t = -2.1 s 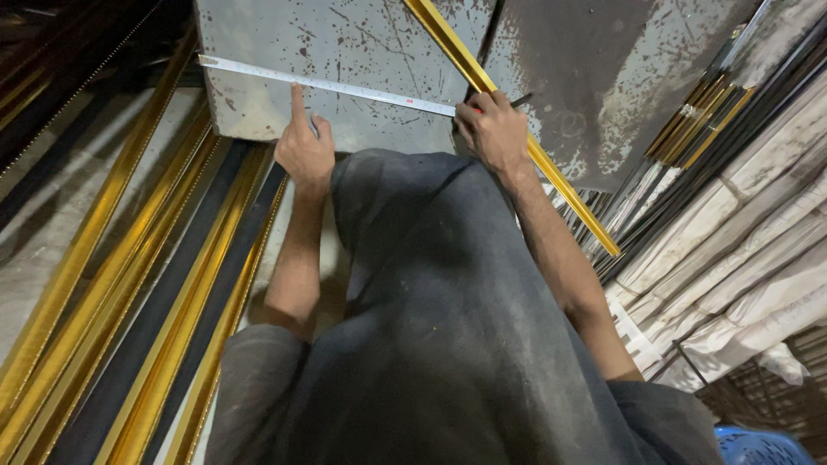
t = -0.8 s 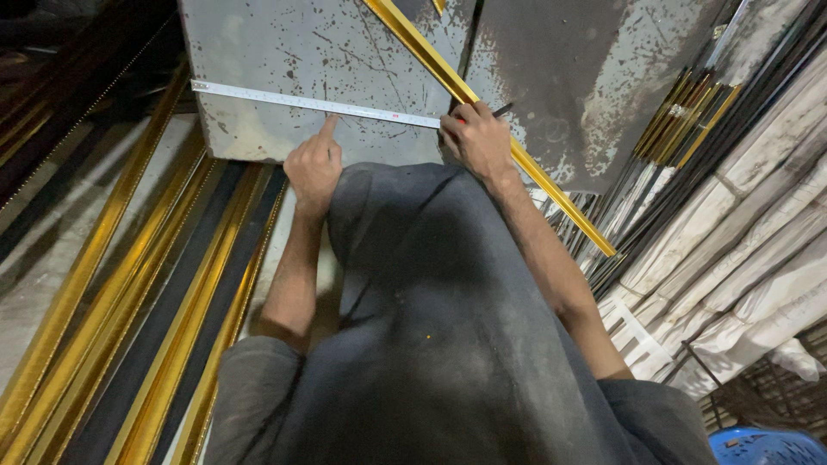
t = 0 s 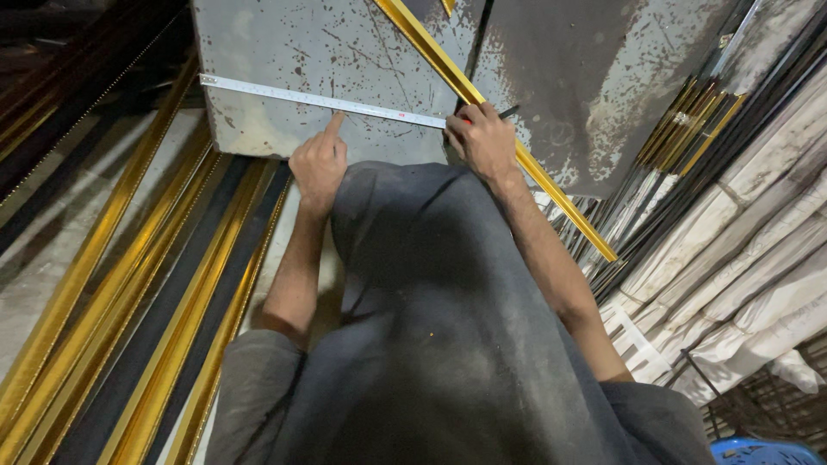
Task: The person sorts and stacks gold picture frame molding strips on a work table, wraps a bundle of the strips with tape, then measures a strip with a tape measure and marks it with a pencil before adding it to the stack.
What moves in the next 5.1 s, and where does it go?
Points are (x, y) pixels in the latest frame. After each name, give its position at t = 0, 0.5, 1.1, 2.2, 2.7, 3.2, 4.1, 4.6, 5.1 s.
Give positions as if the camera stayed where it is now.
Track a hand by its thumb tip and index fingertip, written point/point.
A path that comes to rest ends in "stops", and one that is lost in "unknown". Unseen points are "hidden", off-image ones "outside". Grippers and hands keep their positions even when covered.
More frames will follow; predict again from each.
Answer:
left hand: (332, 134)/(339, 107) (332, 134)/(337, 107) (311, 132)/(304, 100) (318, 135)/(303, 103) (318, 135)/(304, 104) (320, 135)/(303, 104) (345, 137)/(345, 123) (345, 137)/(341, 114) (344, 135)/(340, 111)

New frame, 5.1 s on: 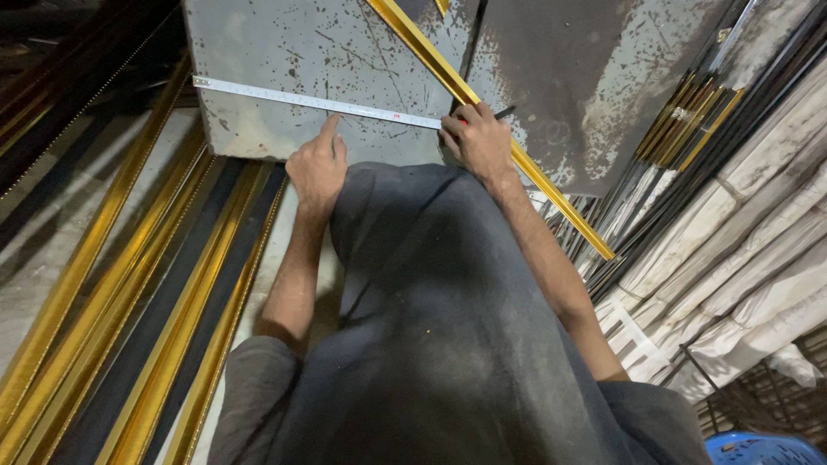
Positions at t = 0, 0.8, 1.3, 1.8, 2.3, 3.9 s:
left hand: (337, 138)/(332, 114) (297, 133)/(265, 111) (300, 135)/(277, 115) (299, 134)/(276, 115) (299, 133)/(275, 114) (327, 142)/(318, 131)

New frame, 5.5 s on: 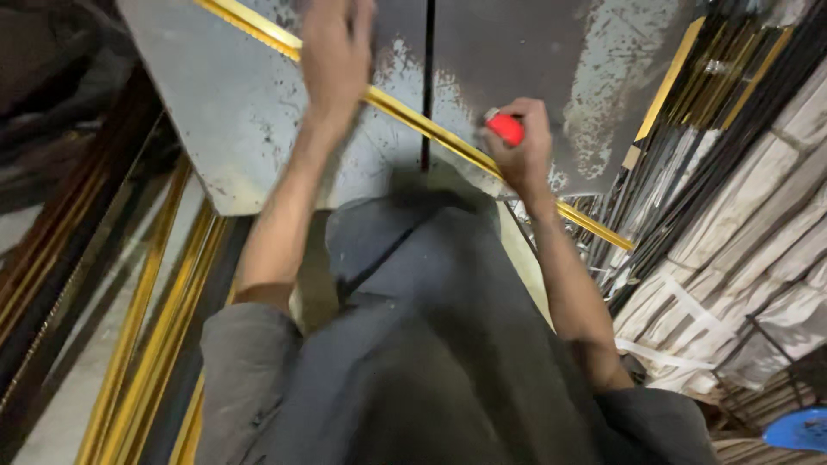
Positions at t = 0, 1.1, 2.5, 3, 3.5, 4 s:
red tape measure: (505, 128) (392, 156) (395, 156) (410, 155) (429, 158) (465, 164)
right hand: (480, 131)/(498, 113) (384, 160)/(386, 153) (384, 157)/(386, 149) (392, 153)/(395, 142) (413, 156)/(415, 146) (455, 146)/(457, 132)

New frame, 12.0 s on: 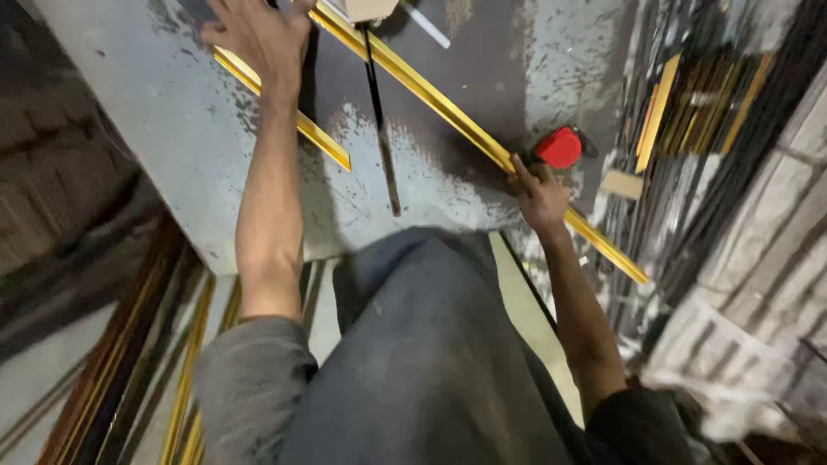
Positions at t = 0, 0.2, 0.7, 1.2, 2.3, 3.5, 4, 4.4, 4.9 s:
red tape measure: (560, 149) (560, 149) (560, 149) (560, 149) (560, 149) (571, 138) (567, 67) hidden hidden
long gold molding strip: (459, 120) (520, 163) (428, 141) (440, 91) (390, 66) (294, 34) hidden hidden hidden
bunch of short gold molding pieces: (287, 112) (287, 79) (296, 121) (296, 121) (296, 121) (291, 104) (288, 142) (296, 181) (287, 178)
small gold molding offcut: hidden hidden hidden hidden hidden (403, 96) (403, 96) (403, 96) (411, 166)
right hand: (516, 182)/(518, 159) (525, 184)/(529, 167) (518, 223)/(518, 203) (519, 174)/(518, 158) (494, 151)/(501, 139) (526, 149)/(548, 135) (542, 62)/(588, 27) unknown

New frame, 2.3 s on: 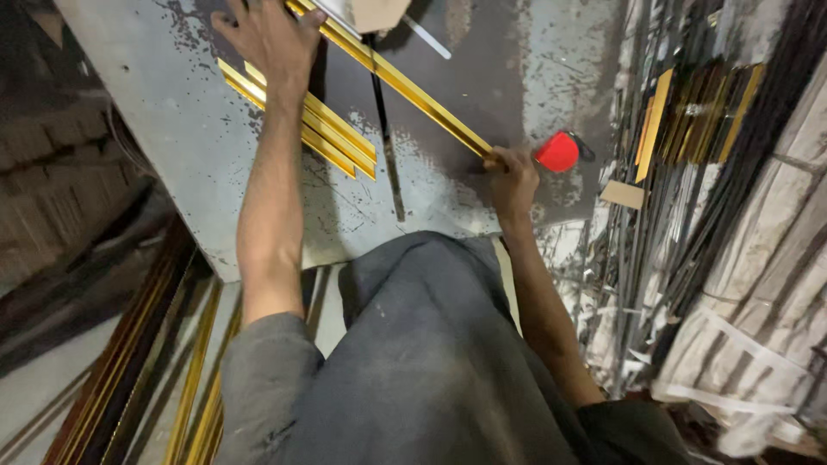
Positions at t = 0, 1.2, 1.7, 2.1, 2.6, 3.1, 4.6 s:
red tape measure: (558, 152) (568, 141) (561, 74) hidden hidden hidden outside
long gold molding strip: (394, 80) (305, 53) hidden hidden hidden hidden hidden
bunch of short gold molding pieces: (304, 119) (302, 116) (298, 153) (305, 190) (297, 187) stops
small gold molding offcut: hidden (409, 100) (409, 100) (409, 100) (416, 170) hidden hidden
bunch of long gold and black molding strips: hidden hidden hidden hidden (301, 440) (301, 440) (239, 416)
left hand: (333, 1)/outside (350, 66)/(281, 2) (341, 148)/(331, 148) (337, 198)/(330, 187) (320, 263)/(310, 266) (319, 291)/(317, 294) (219, 407)/(229, 415)
right hand: (495, 159)/(501, 148) (526, 156)/(546, 142) (538, 73)/(580, 40) unknown

